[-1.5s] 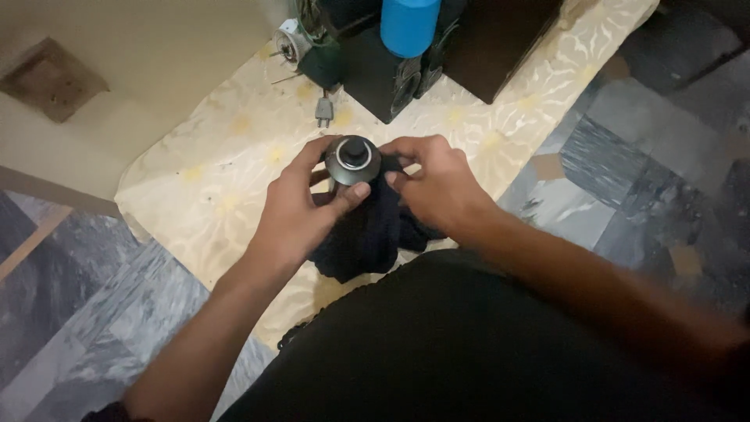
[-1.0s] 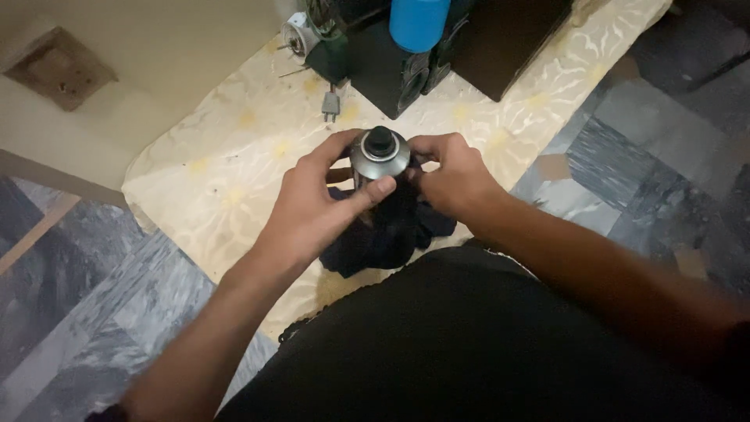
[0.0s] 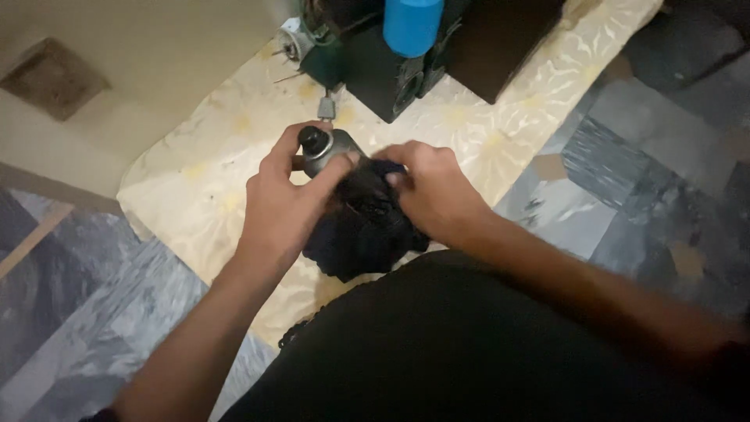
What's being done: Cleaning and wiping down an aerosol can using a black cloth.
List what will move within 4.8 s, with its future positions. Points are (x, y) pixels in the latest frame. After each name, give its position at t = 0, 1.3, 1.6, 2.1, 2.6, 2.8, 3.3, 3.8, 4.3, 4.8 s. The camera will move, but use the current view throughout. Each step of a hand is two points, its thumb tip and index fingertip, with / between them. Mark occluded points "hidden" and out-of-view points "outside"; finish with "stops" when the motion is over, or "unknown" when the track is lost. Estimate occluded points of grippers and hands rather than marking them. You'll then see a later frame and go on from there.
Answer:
dark grey aerosol can: (337, 158) (342, 169) (333, 178) (333, 177) (338, 176) (330, 182) (330, 176) (342, 179) (353, 182) (361, 184)
left hand: (350, 159)/(328, 131) (327, 139)/(315, 145) (322, 148)/(316, 153) (323, 143)/(310, 160) (329, 138)/(303, 174) (323, 145)/(293, 184) (328, 145)/(296, 177) (362, 200)/(344, 154) (357, 208)/(356, 158) (359, 202)/(366, 159)
right hand: (392, 178)/(378, 157) (398, 181)/(385, 162) (357, 169)/(343, 147) (361, 174)/(347, 156) (374, 184)/(365, 163) (350, 174)/(341, 152) (346, 172)/(344, 142) (384, 174)/(370, 152) (389, 180)/(375, 151) (401, 183)/(382, 161)

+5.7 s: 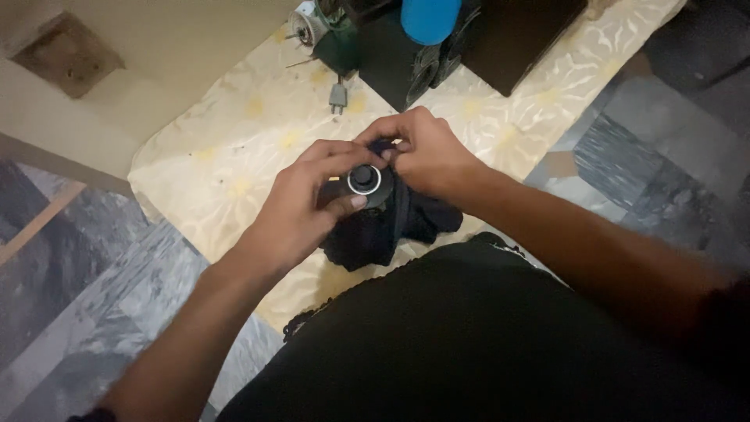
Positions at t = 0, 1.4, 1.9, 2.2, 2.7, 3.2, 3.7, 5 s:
dark grey aerosol can: (367, 186) (314, 185) (297, 179) (305, 151) (354, 94) (364, 64) (397, 42) outside
black cloth: (384, 225) (363, 233) (349, 237) (369, 217) (408, 184) (416, 154) (434, 128) (392, 132)
left hand: (361, 206)/(377, 165) (312, 206)/(325, 161) (310, 195)/(299, 151) (322, 168)/(301, 128) (370, 103)/(347, 73) (381, 64)/(352, 48) (390, 100)/(331, 44) (339, 108)/(337, 126)
right hand: (392, 158)/(361, 146) (377, 196)/(356, 174) (355, 201)/(343, 181) (364, 163)/(358, 144) (388, 127)/(379, 104) (375, 106)/(395, 82) (404, 50)/(418, 29) outside

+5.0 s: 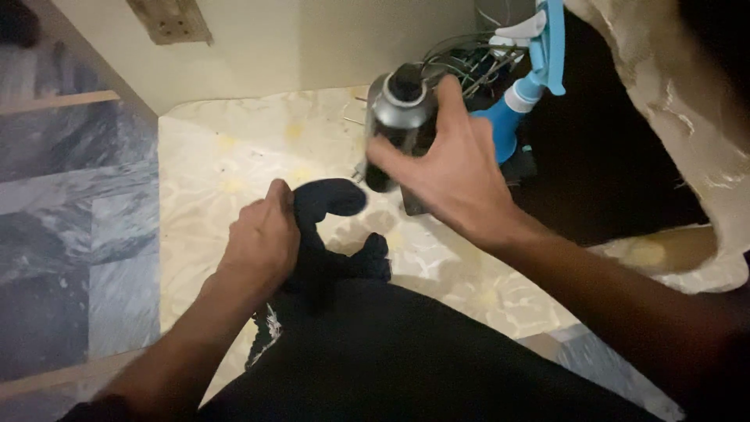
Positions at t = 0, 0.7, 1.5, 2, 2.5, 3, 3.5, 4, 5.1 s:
dark grey aerosol can: (395, 131) (370, 180) (370, 160) (366, 144) (369, 136) (370, 72) (343, 37) (348, 22) outside
black cloth: (326, 240) (330, 262) (330, 239) (330, 218) (338, 231) (342, 218) (336, 216) (334, 206) (316, 187)
left hand: (288, 197)/(284, 207) (343, 198)/(312, 225) (331, 193)/(296, 182) (327, 168)/(254, 143) (332, 174)/(323, 135) (341, 206)/(317, 135) (320, 177)/(304, 100) (309, 161)/(307, 80) (296, 110)/(326, 56)
right hand: (376, 148)/(411, 110) (355, 195)/(389, 142) (348, 140)/(385, 110) (353, 140)/(382, 105) (359, 120)/(378, 86) (372, 53)/(408, 7) (333, 69)/(353, 30) (338, 72)/(380, 9) (356, 22)/outside

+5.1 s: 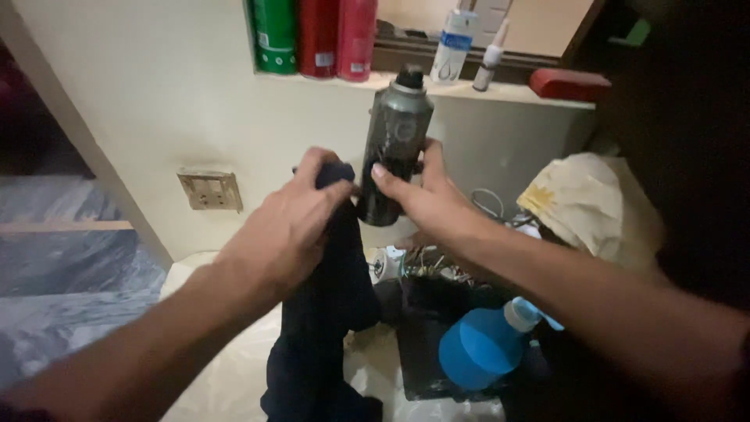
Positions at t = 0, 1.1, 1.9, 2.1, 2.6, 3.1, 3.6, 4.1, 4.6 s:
dark grey aerosol can: (393, 149) (377, 98) (383, 58) (381, 52) (375, 41) (362, 29) (372, 21) (367, 17) (366, 20)
black cloth: (322, 299) (326, 264) (319, 270) (319, 269) (314, 261) (315, 252) (314, 254) (313, 249) (309, 244)
left hand: (318, 229)/(350, 191) (314, 222)/(344, 161) (317, 195)/(344, 176) (320, 187)/(344, 169) (312, 175)/(333, 161) (314, 175)/(336, 153) (316, 170)/(338, 151) (315, 169)/(338, 145) (307, 166)/(331, 130)
right hand: (376, 171)/(413, 140) (366, 146)/(391, 112) (368, 105)/(395, 83) (363, 97)/(393, 69) (358, 82)/(387, 64) (346, 68)/(373, 55) (356, 44)/(393, 19) (348, 40)/(385, 21) (349, 54)/(394, 41)

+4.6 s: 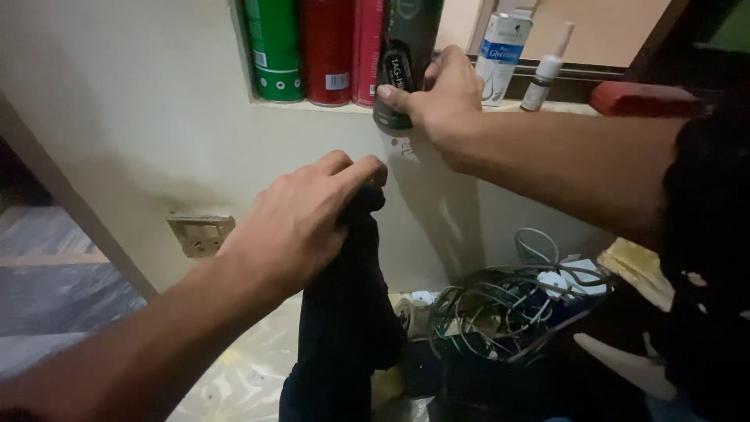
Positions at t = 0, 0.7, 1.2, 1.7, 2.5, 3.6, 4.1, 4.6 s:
dark grey aerosol can: (405, 59) (411, 49) (413, 41) (423, 38) (416, 40) (433, 34) (427, 36) (417, 40)
left hand: (345, 221)/(372, 181) (352, 210)/(366, 185) (350, 210)/(369, 185) (347, 214)/(371, 190) (349, 215)/(367, 190) (349, 221)/(375, 193) (357, 219)/(377, 194) (357, 226)/(379, 205)
right hand: (387, 93)/(435, 79) (395, 79)/(440, 63) (374, 107)/(429, 41) (384, 134)/(401, 73) (393, 134)/(399, 70) (417, 133)/(420, 77) (411, 141)/(408, 83) (421, 134)/(424, 88)

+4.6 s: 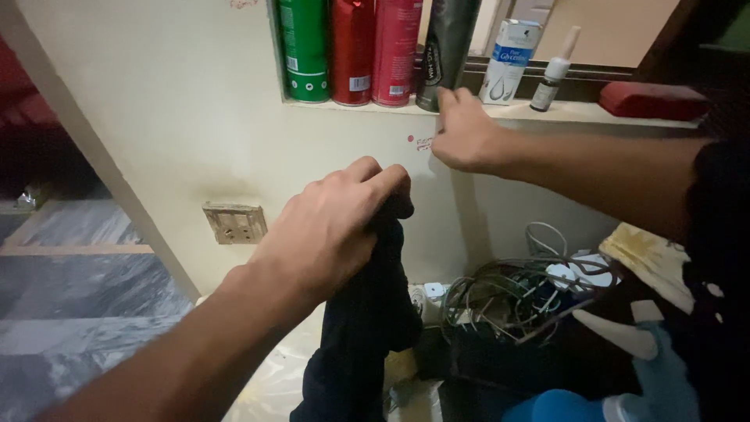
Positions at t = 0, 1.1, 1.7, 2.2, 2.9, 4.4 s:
dark grey aerosol can: (446, 47) (439, 72) (439, 72) hidden hidden hidden
black cloth: (366, 314) (366, 330) (361, 371) (354, 385) outside outside
left hand: (375, 225)/(398, 205) (375, 235)/(401, 214) (368, 276)/(388, 232) (340, 310)/(366, 257) outside/(275, 375) outside
right hand: (440, 138)/(445, 93) (430, 174)/(430, 116) (390, 302)/(381, 220) (364, 319)/(348, 265) outside/(311, 382) outside

